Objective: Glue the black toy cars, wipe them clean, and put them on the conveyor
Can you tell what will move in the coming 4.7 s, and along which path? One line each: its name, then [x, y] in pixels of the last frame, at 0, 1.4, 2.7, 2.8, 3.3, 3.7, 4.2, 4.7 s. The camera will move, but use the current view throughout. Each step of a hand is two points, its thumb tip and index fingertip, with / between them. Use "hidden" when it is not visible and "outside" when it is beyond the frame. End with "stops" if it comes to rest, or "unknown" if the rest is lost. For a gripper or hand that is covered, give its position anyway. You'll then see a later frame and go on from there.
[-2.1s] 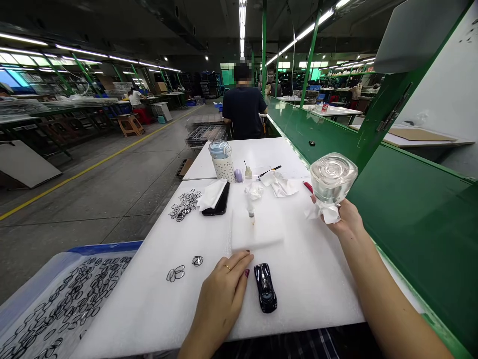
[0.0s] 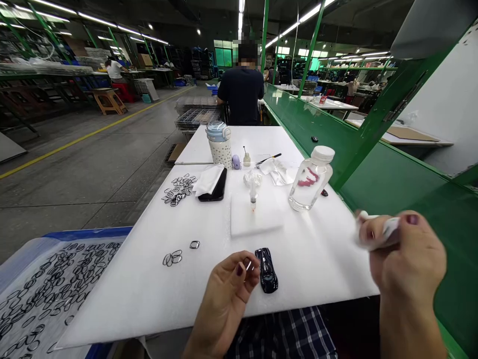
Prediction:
white wiping cloth: [377, 231] [290, 259] [289, 271] [289, 271] [290, 269] [278, 280] [314, 246] [316, 245]
small black-rimmed clear window piece: [247, 267] [256, 279] hidden hidden hidden hidden hidden hidden
left hand: [248, 262]/[251, 259] [258, 278]/[257, 274] [266, 278]/[268, 261] [266, 278]/[268, 261] [269, 287]/[275, 250] [267, 289]/[277, 257] [270, 287]/[273, 256] [264, 272]/[273, 255]
right hand: [389, 221]/[384, 235] [299, 266]/[289, 262] [280, 270]/[275, 268] [279, 271]/[275, 268] [286, 268]/[278, 266] [282, 290]/[273, 278] [308, 249]/[304, 234] [282, 271]/[278, 271]

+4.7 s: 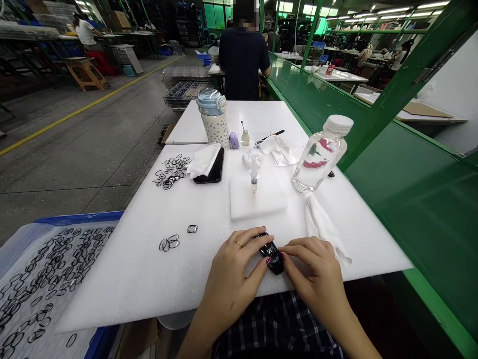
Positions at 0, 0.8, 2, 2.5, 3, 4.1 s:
black toy car: [271, 254] [275, 253] [469, 308] [469, 308] [469, 308] hidden
black toy car: hidden hidden hidden hidden [405, 222] [266, 267]
left hand: [266, 255]/[276, 238] [281, 273]/[278, 238] unknown
right hand: [285, 254]/[282, 254] [289, 272]/[281, 255] [415, 214]/[414, 209] unknown

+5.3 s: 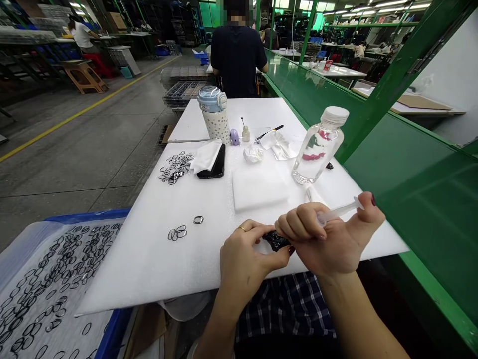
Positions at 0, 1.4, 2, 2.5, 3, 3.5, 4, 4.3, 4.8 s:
white wiping cloth: [314, 196] [314, 196] [314, 196] [318, 223] [332, 218] [340, 225] [407, 235] [372, 266] [314, 306]
glue syringe: [332, 213] [369, 207] [257, 166] stops
small black-rimmed clear window piece: [198, 219] [198, 219] [198, 219] [198, 219] [198, 219] [195, 219] [193, 219] [225, 234] [289, 261]
left hand: [287, 248]/[282, 233] [288, 249]/[279, 231] [277, 259]/[275, 229] [275, 259]/[275, 228] [243, 233]/[243, 215] [196, 221]/[197, 220] [189, 219]/[192, 217] [223, 242]/[228, 236] [290, 269]/[293, 252]
right hand: [376, 188]/[329, 239] [444, 167]/[337, 223] [321, 178]/[322, 188] [314, 186]/[316, 194] [336, 182]/[337, 200] [342, 195]/[351, 212] [436, 185]/[424, 216] [342, 231]/[344, 235] [294, 252]/[292, 273]

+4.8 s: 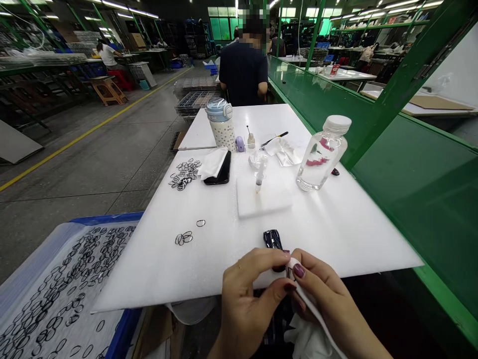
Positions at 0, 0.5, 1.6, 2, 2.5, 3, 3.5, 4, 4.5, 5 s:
white wiping cloth: [310, 319] [315, 293] [286, 263] [308, 245] [298, 253] [298, 251] [299, 251] [299, 250] [293, 259] [290, 253]
small black-rimmed clear window piece: [289, 271] [265, 255] [266, 262] [271, 263] hidden hidden hidden hidden hidden hidden
left hand: [291, 279]/[293, 263] [264, 256]/[270, 250] [267, 259]/[265, 252] [273, 266]/[269, 256] [274, 257]/[273, 238] [273, 256]/[273, 238] [272, 257]/[274, 239] [272, 256]/[276, 238] [274, 267]/[282, 235] [276, 266]/[283, 236]
right hand: [294, 262]/[293, 283] [296, 254]/[302, 263] [286, 272]/[277, 269] [312, 250]/[306, 247] [289, 252]/[286, 255] [289, 248]/[286, 252] [288, 249]/[286, 253] [291, 251]/[289, 252] [291, 271]/[280, 259] [296, 256]/[288, 247]

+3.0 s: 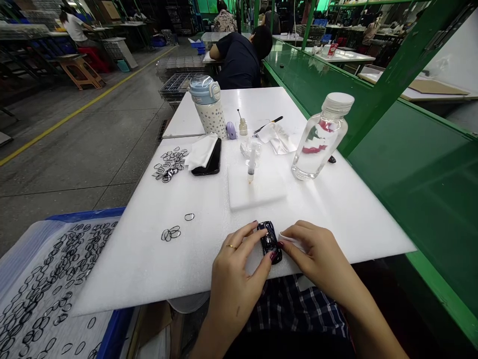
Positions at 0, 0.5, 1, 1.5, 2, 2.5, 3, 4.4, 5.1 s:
white wiping cloth: [293, 242] [294, 243] [293, 242] [287, 251] [284, 245] [313, 214] stops
left hand: [267, 249]/[267, 231] [265, 250]/[268, 231] [266, 249]/[269, 230] [267, 259]/[276, 227] [270, 259]/[277, 228] [272, 252]/[275, 227] [267, 248]/[275, 226] [266, 244]/[274, 226] [266, 255]/[263, 231]
right hand: [283, 240]/[280, 244] [282, 241]/[280, 245] [285, 243]/[283, 244] [285, 263]/[274, 252] [290, 248]/[283, 240] [292, 258]/[281, 250] [289, 259]/[280, 248] [282, 245]/[281, 250] [286, 258]/[278, 244]

